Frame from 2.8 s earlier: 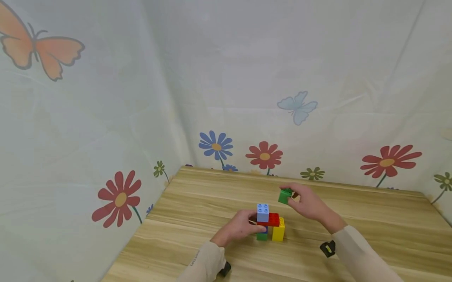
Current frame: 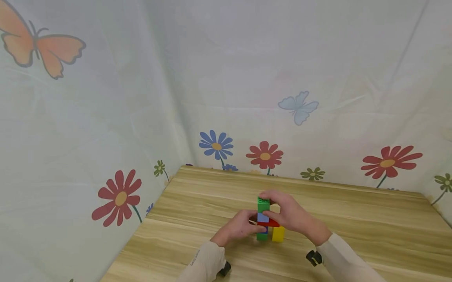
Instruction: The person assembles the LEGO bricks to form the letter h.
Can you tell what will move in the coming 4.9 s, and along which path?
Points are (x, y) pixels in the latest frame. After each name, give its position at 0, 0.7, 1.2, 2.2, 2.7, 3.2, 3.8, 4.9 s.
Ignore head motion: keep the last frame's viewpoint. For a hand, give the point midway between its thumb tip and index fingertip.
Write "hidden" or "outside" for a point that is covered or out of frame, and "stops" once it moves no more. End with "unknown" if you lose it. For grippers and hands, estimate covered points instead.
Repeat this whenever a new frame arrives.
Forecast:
green square LEGO brick: (263, 205) (263, 205) (264, 206) (263, 205) (266, 205) (268, 205) (272, 197) (271, 189)
multicolored LEGO brick assembly: (269, 225) (269, 225) (269, 225) (269, 224) (271, 225) (273, 225) (276, 222) (276, 218)
left hand: (261, 221) (261, 221) (261, 221) (261, 222) (264, 221) (266, 222) (269, 216) (265, 213)
right hand: (256, 204) (256, 204) (255, 204) (256, 204) (266, 202) (276, 215) (279, 218) (278, 214)

